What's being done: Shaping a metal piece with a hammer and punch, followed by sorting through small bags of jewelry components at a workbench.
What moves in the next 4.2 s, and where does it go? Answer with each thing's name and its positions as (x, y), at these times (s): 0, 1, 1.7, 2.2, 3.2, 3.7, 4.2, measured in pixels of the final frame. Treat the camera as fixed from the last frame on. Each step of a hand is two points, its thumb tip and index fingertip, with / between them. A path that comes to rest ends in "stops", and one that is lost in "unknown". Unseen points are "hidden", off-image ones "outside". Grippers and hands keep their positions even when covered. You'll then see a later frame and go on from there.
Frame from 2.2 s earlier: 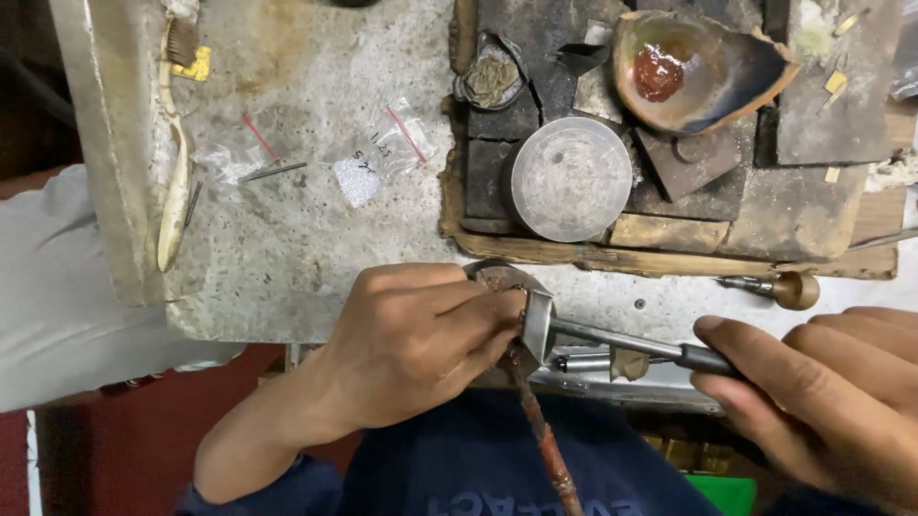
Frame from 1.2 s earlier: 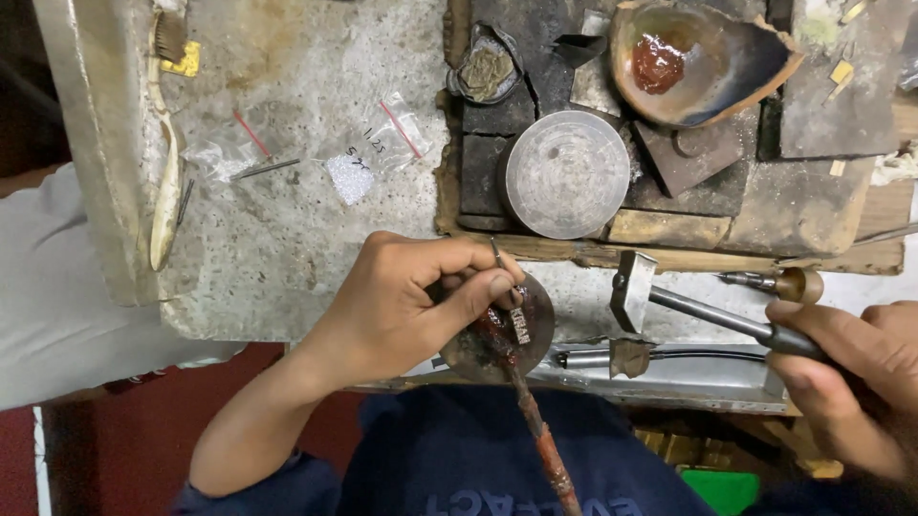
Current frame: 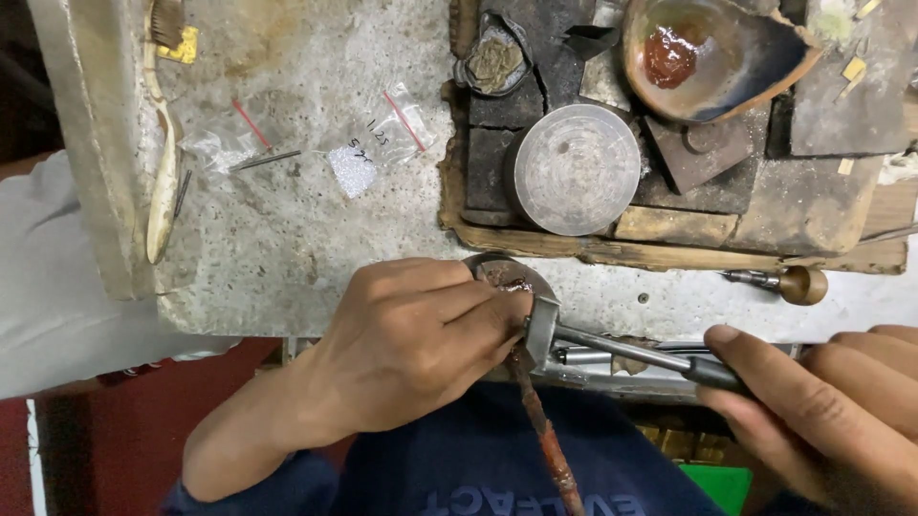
small steel hammer with black grip: (631, 353) (691, 309) (603, 234) (633, 348) (569, 440) (723, 298) (796, 301)
thin metal punch: hidden (503, 258) (514, 274) hidden hidden (427, 346) (445, 324)
left hand: (526, 320)/(520, 308) (509, 281)/(524, 279) (521, 296)/(524, 294) (519, 315)/(523, 303) (472, 332)/(479, 315) (449, 345)/(454, 330) (467, 328)/(477, 313)
right hand: (711, 397)/(723, 325) (772, 363)/(768, 288) (697, 275)/(668, 241) (728, 396)/(728, 312) (551, 503)/(576, 452) (680, 310)/(757, 304) (673, 293)/(734, 277)

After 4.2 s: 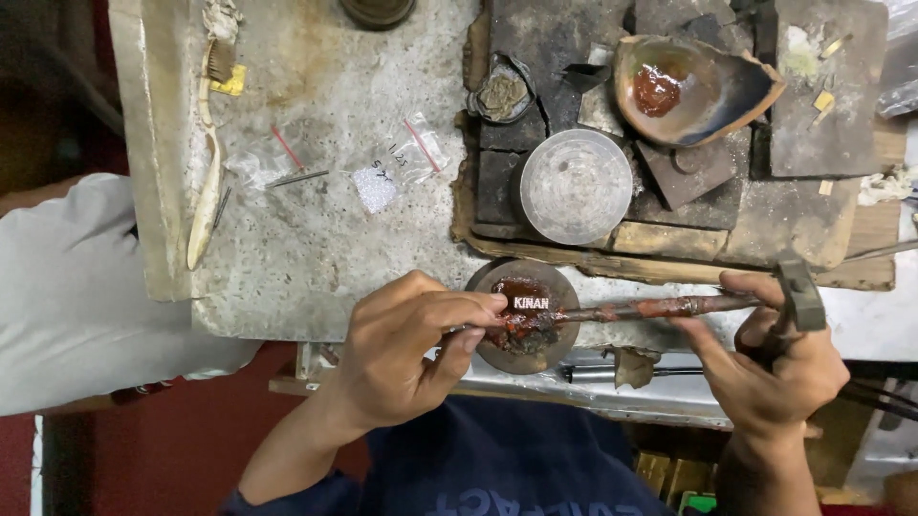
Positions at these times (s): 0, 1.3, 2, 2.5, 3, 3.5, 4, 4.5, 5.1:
small steel hammer with black grip: (789, 318) (848, 341) (852, 362) (872, 402) (813, 386) (735, 329) (737, 305) (822, 341) (808, 342)
thin metal punch: (459, 328) (520, 274) (524, 285) (519, 284) (490, 276) (456, 342) (492, 319) (537, 300) (537, 299)
round pitch block with nameplate and wax-coated rod: (524, 315) (532, 314) (527, 315) (527, 315) (527, 315) (538, 337) stops
left hand: (479, 332)/(489, 319) (514, 281)/(528, 288) (513, 294)/(520, 297) (506, 294)/(515, 297) (490, 283)/(506, 286) (474, 347)/(487, 334) (504, 326)/(518, 313) (530, 320)/(544, 307) (528, 318)/(548, 303)
right hand: (673, 311)/(730, 296) (791, 361)/(782, 354) (824, 353)/(810, 398) (798, 400)/(807, 381) (747, 355)/(768, 371) (721, 305)/(779, 332) (705, 307)/(780, 323) (802, 367)/(810, 340) (788, 367)/(821, 354)

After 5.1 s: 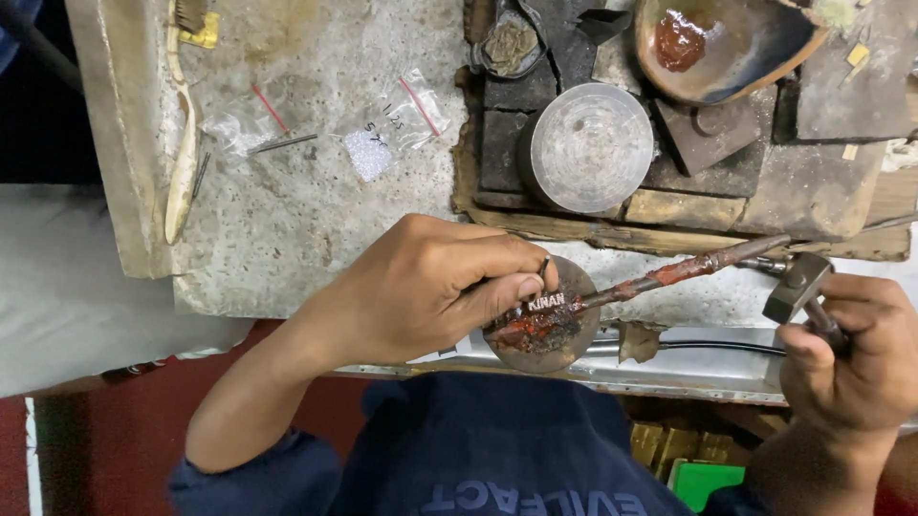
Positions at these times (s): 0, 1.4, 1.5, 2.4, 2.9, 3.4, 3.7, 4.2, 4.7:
small steel hammer with black grip: (816, 312) (691, 372) (686, 378) (670, 368) (674, 390) (651, 365) (649, 364) (664, 381) (687, 352)
thin metal punch: (544, 268) (539, 314) (540, 314) (537, 310) hidden hidden hidden hidden (507, 284)
left hand: (534, 289)/(554, 273) (528, 293)/(547, 298) (534, 299)/(545, 296) (533, 304)/(540, 299) (532, 300)/(540, 302) (534, 301)/(544, 302) (543, 309)/(545, 304) (538, 301)/(536, 309) (503, 291)/(501, 308)
right hand: (796, 338)/(828, 325) (753, 419)/(766, 346) (755, 428)/(769, 353) (735, 418)/(753, 345) (743, 437)/(754, 354) (715, 412)/(730, 340) (709, 409)/(724, 345) (720, 423)/(737, 364) (749, 407)/(749, 371)

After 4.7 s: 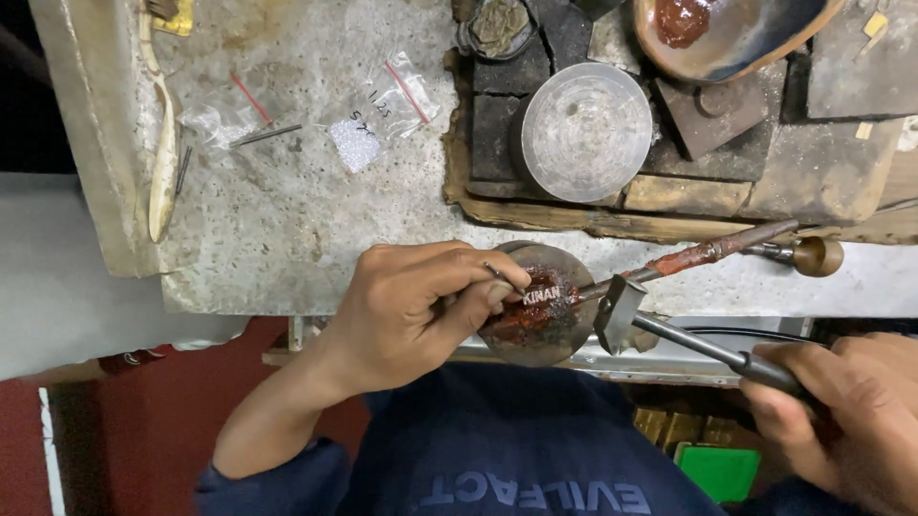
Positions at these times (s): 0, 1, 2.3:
small steel hammer with black grip: (691, 341) (675, 343) (639, 362)
left hand: (496, 286)/(495, 303) (498, 290)/(508, 290) (523, 302)/(527, 298)
right hand: (755, 398)/(755, 361) (738, 392)/(749, 343) (709, 411)/(733, 339)

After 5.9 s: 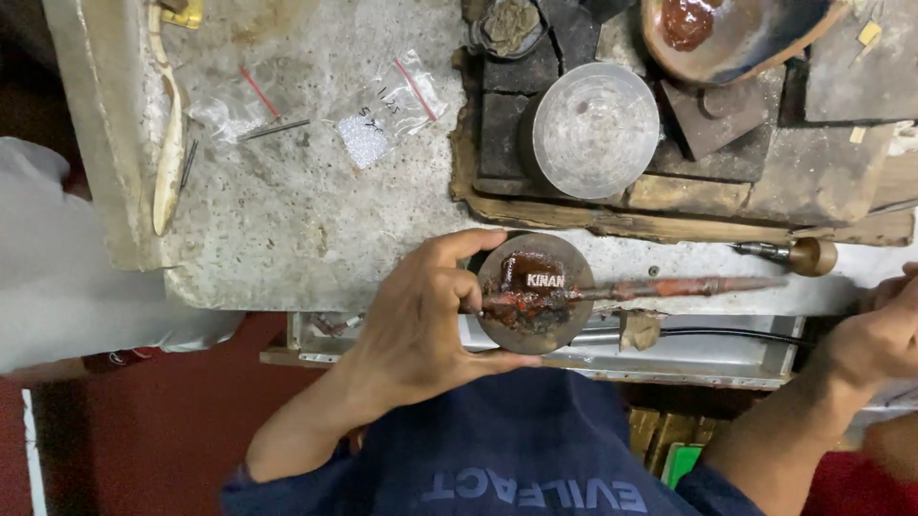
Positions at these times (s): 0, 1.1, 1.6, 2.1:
round pitch block with nameplate and wax-coated rod: (534, 294) (555, 293) stops
left hand: (536, 366)/(472, 298) (550, 278)/(566, 266) (546, 278)/(570, 265) (549, 265)/(577, 268)

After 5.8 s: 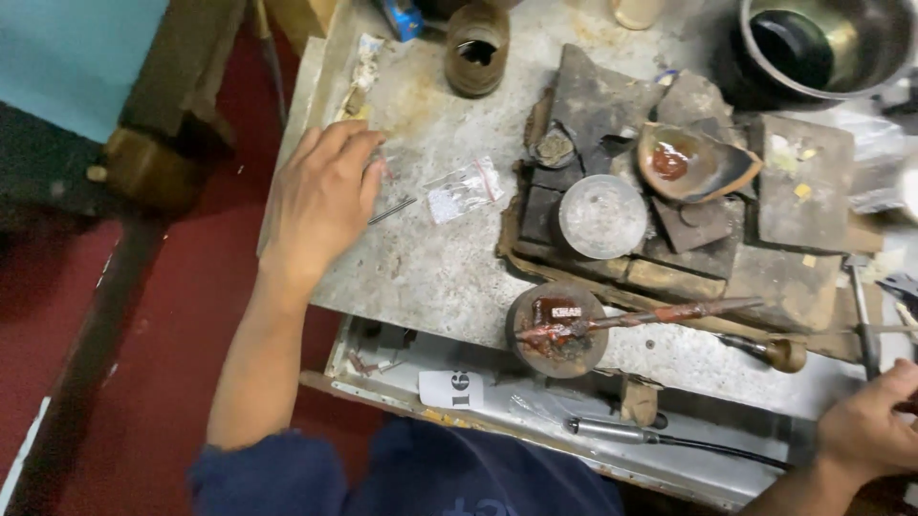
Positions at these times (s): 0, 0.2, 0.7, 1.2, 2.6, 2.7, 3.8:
small zip bag of white stones: (460, 193) (460, 193) (475, 191) (467, 235) (498, 268) (500, 266) (510, 284)
left hand: (378, 167)/(378, 135) (437, 186)/(435, 151) (470, 206)/(481, 169) (460, 242)/(471, 225) (495, 272)/(504, 268) (494, 272)/(505, 268) (509, 293)/(531, 273)
right hand: (915, 366)/(906, 383) outside (715, 311)/(700, 263) (632, 253)/(598, 197) (649, 225)/(605, 190) (676, 251)/(616, 197) (523, 290)/(507, 271)

